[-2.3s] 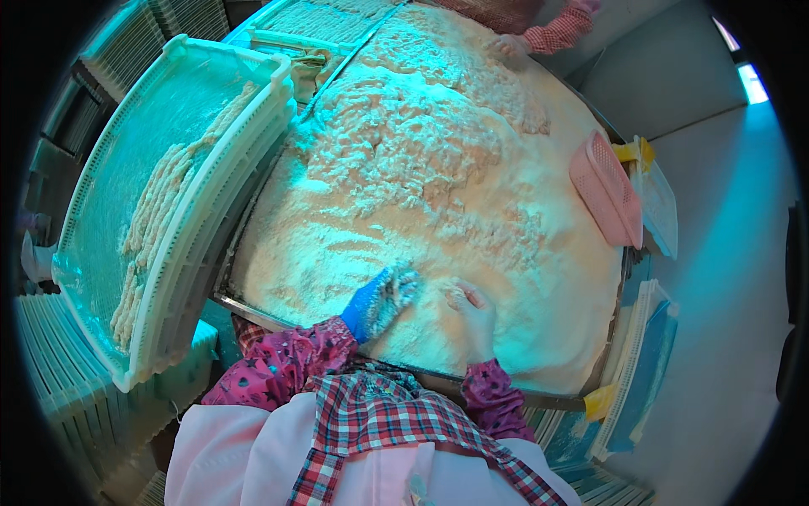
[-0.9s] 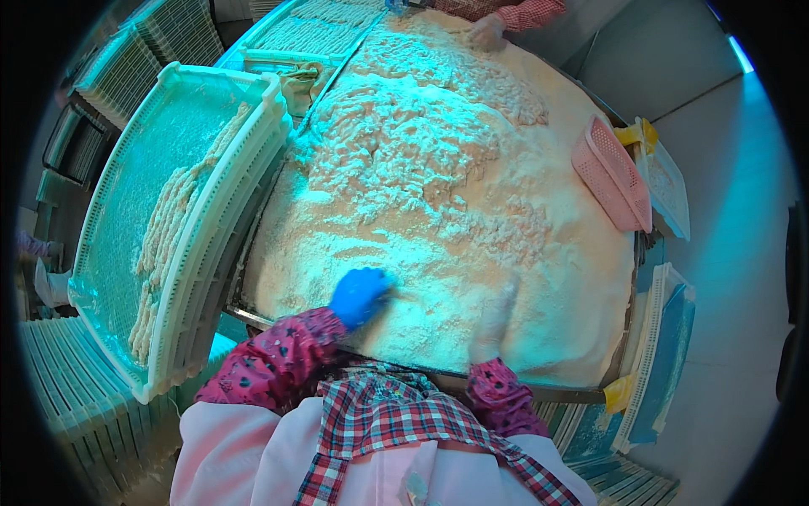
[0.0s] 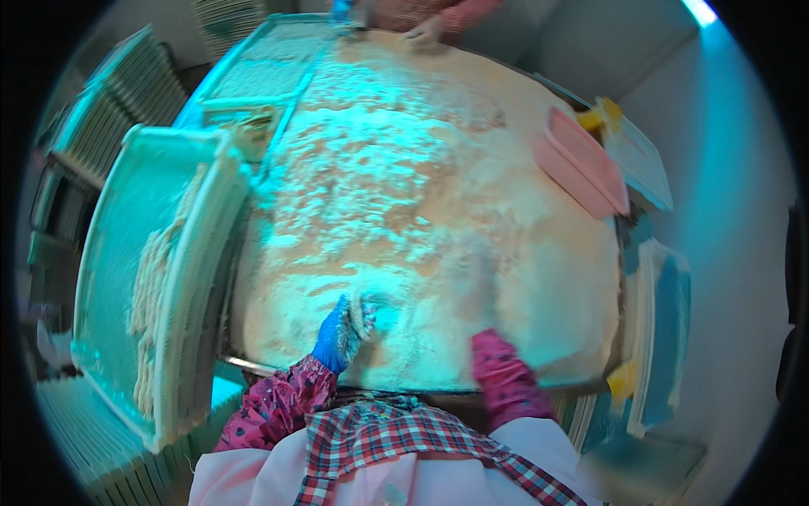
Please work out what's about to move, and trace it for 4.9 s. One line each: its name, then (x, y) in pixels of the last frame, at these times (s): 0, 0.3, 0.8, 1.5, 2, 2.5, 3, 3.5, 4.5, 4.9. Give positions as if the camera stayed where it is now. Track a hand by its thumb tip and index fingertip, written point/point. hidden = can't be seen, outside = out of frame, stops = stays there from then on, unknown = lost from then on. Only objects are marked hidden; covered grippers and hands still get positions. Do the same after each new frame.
flour-coated food strip: (359, 316) (186, 288) (140, 349) hidden hidden hidden hidden hidden hidden hidden
flour-coated food strip: hidden hidden hidden hidden hidden (365, 285) (410, 311) (392, 325) (134, 349) hidden
left hand: (344, 296)/(370, 294) (149, 282)/(169, 261) (124, 322)/(132, 311) (420, 326)/(424, 313) (363, 313)/(366, 301) (363, 294)/(369, 276) (399, 324)/(406, 304) (402, 303)/(415, 301) (107, 325)/(117, 319) (139, 288)/(140, 263)
right hand: (451, 268)/(466, 242) (523, 253)/(521, 247) (525, 248)/(524, 242) (513, 259)/(520, 253) (503, 258)/(508, 249) (429, 324)/(436, 306) (428, 328)/(433, 314) (416, 319)/(427, 286) (509, 245)/(510, 240) (483, 272)/(480, 261)

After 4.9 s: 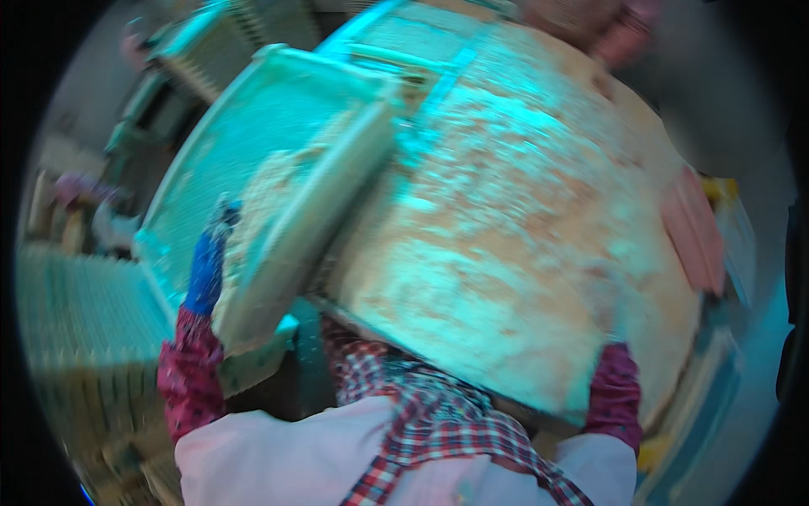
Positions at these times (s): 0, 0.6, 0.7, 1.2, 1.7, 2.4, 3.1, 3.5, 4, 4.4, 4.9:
flour-coated food strip: hidden hidden hidden hidden hidden (463, 264) (492, 299) (495, 302) (490, 330) (403, 269) (205, 268)
left hand: (230, 228)/(234, 203) (509, 334)/(523, 326) (506, 320)/(519, 314) (459, 283)/(479, 268) (529, 338)/(538, 331) (468, 271)/(467, 258) (484, 320)/(502, 296) (488, 311)/(496, 298) (498, 315)/(508, 298) (373, 237)/(411, 233) (178, 241)/(207, 241)
right hand: (582, 289)/(582, 277) (606, 303)/(614, 300) (605, 302)/(613, 298) (562, 341)/(567, 329) (620, 293)/(625, 290) (557, 327)/(570, 310) (522, 350)/(535, 327) (553, 328)/(565, 317) (494, 324)/(501, 301) (505, 314)/(506, 293) (492, 270)/(494, 251)

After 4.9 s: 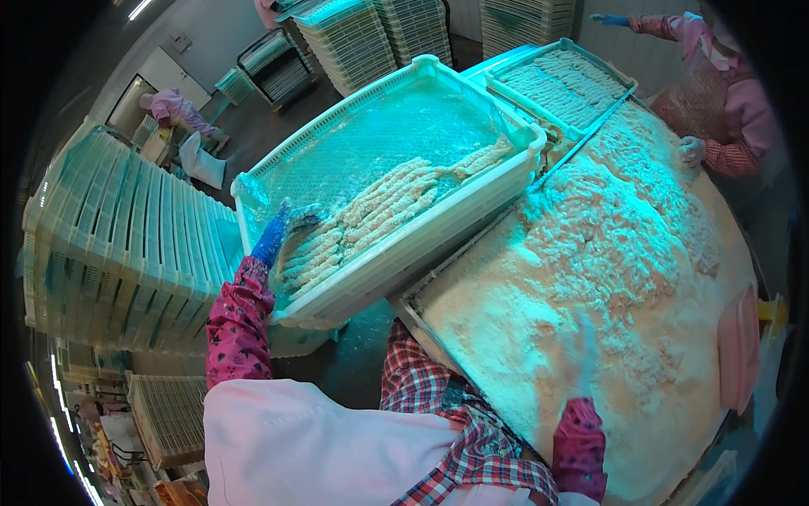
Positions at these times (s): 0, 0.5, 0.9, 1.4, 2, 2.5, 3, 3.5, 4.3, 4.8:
flour-coated food strip: hidden hidden hidden hidden hidden (535, 329) (537, 345) (536, 354) (481, 328) (480, 332)
left hand: (284, 199)/(310, 212) (347, 235)/(355, 215) (542, 374)/(551, 367) (521, 378)/(551, 361) (515, 347)/(534, 331) (545, 321)/(551, 316) (525, 357)/(541, 342) (526, 328)/(548, 333) (478, 306)/(496, 303) (485, 302)/(495, 299)
right hand: (567, 336)/(574, 319) (582, 393)/(589, 375) (595, 397)/(605, 386) (586, 391)/(604, 378) (555, 394)/(567, 383) (567, 335)/(577, 322) (585, 379)/(592, 363) (552, 368)/(558, 352) (524, 324)/(535, 305) (581, 374)/(592, 355)

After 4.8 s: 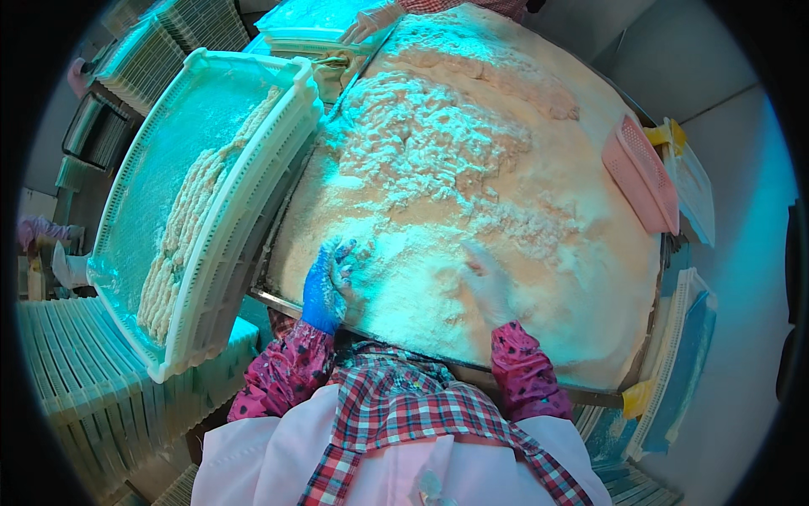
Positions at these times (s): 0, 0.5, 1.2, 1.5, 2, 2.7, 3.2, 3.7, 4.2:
flour-coated food strip: (339, 278) (364, 274) (387, 271) (412, 246) (437, 267) (447, 279) (450, 270) (396, 277) (224, 125)
left hand: (326, 248)/(338, 240) (350, 241)/(372, 231) (371, 239)/(401, 232) (394, 218)/(405, 200) (435, 278)/(445, 233) (441, 278)/(450, 246) (433, 295)/(452, 241) (376, 229)/(415, 229) (224, 77)/(249, 78)
right hand: (467, 267)/(469, 244) (453, 263)/(451, 255) (440, 269)/(442, 248) (427, 273)/(426, 252) (435, 318)/(455, 242) (444, 304)/(471, 253) (432, 332)/(469, 257) (544, 215)/(549, 200) (567, 216)/(568, 209)

